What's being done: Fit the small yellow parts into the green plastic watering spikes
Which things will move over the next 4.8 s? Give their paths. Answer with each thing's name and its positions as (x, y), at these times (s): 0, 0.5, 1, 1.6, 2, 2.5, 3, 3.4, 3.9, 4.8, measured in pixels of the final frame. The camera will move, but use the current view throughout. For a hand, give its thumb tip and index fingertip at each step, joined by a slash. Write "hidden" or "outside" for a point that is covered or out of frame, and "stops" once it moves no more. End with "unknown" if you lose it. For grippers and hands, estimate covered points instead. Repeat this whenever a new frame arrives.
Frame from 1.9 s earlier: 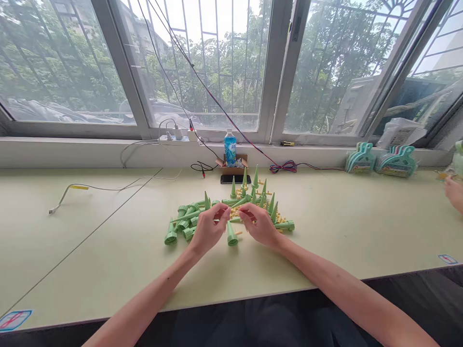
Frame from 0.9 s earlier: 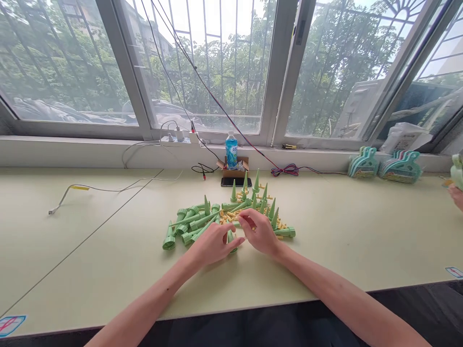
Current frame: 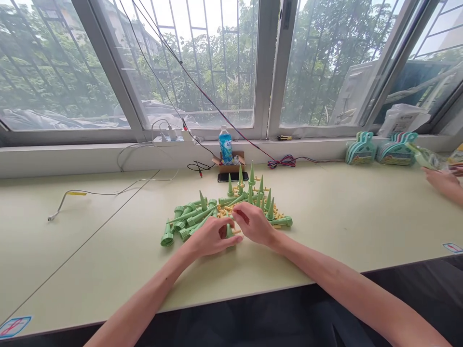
green plastic watering spike: (229, 230) (230, 229) (226, 219) (225, 212) stops
small yellow plastic part: (232, 210) (234, 210) (239, 207) (243, 209) (242, 210) (241, 211) (240, 213) (240, 214) (239, 216) (235, 219)
left hand: (240, 238)/(233, 235) (237, 235)/(237, 229) (232, 222)/(232, 214) (230, 219)/(233, 208) (231, 219)/(234, 208) (232, 220)/(234, 209) (235, 220)/(236, 211) (234, 213)/(236, 205) (236, 211)/(235, 217) (237, 213)/(234, 219)
right hand: (235, 214)/(233, 217) (236, 214)/(235, 217) (242, 211)/(240, 214) (245, 213)/(243, 216) (244, 213)/(242, 214) (244, 213)/(242, 215) (243, 216)/(241, 217) (243, 216)/(240, 217) (242, 216)/(241, 219) (239, 221)/(238, 221)

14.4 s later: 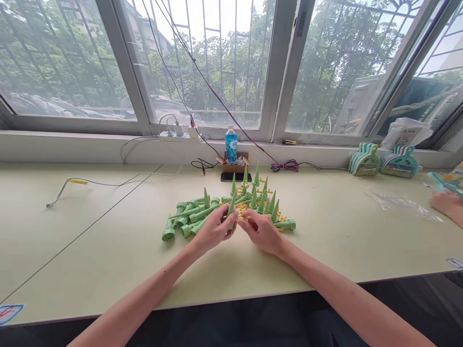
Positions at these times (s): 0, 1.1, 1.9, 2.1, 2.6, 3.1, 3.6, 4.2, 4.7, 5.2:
right hand: (240, 222)/(241, 223) (239, 223)/(240, 224) (240, 222)/(243, 229) (240, 222)/(241, 225) (240, 223)/(241, 223) (240, 222)/(243, 229) (240, 223)/(242, 224) (241, 222)/(247, 232) (239, 224)/(240, 225) (239, 224)/(241, 231)

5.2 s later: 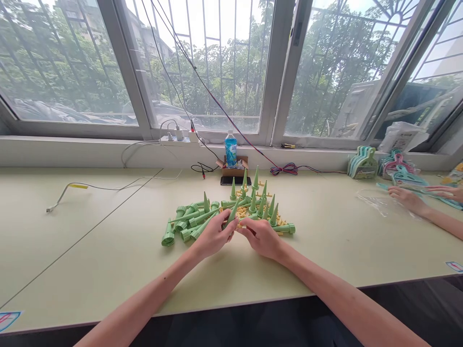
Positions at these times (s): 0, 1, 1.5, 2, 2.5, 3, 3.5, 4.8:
green plastic watering spike: (232, 214) (231, 214) (232, 214) (232, 216) (231, 217) (232, 217) (233, 218) (220, 193)
left hand: (240, 219)/(230, 227) (242, 218)/(233, 225) (242, 220)/(233, 226) (239, 220)/(230, 227) (238, 220)/(230, 227) (238, 220)/(230, 228) (239, 221)/(231, 228) (247, 243)/(239, 250)
right hand: (239, 228)/(241, 235) (240, 227)/(240, 231) (240, 227)/(242, 234) (239, 227)/(241, 233) (239, 227)/(241, 233) (238, 227)/(240, 233) (244, 221)/(241, 218) (220, 184)/(220, 190)

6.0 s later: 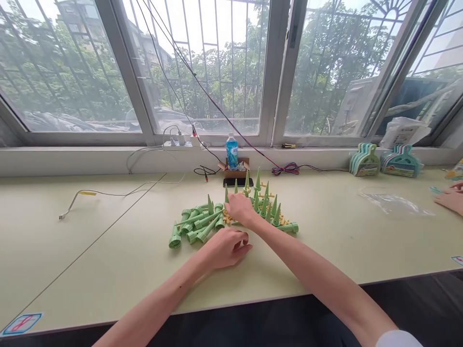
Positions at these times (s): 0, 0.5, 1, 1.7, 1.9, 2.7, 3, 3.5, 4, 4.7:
green plastic watering spike: (220, 222) (220, 222) (220, 222) (235, 215) (231, 220) (233, 226) (233, 226) (235, 225) (255, 236) (234, 213)
left hand: (249, 246)/(244, 251) (248, 247)/(243, 252) (246, 244)/(242, 249) (235, 215)/(234, 227) (232, 207)/(237, 219) (238, 214)/(234, 223) (237, 212)/(231, 220) (234, 210)/(227, 221) (251, 241)/(250, 241) (235, 218)/(231, 223)
right hand: (226, 203)/(229, 205) (227, 207)/(229, 209) (218, 207)/(219, 204) (241, 218)/(236, 211) (238, 224)/(231, 217) (238, 234)/(231, 225) (236, 236)/(230, 224) (241, 227)/(236, 215) (238, 230)/(235, 230) (240, 218)/(237, 222)

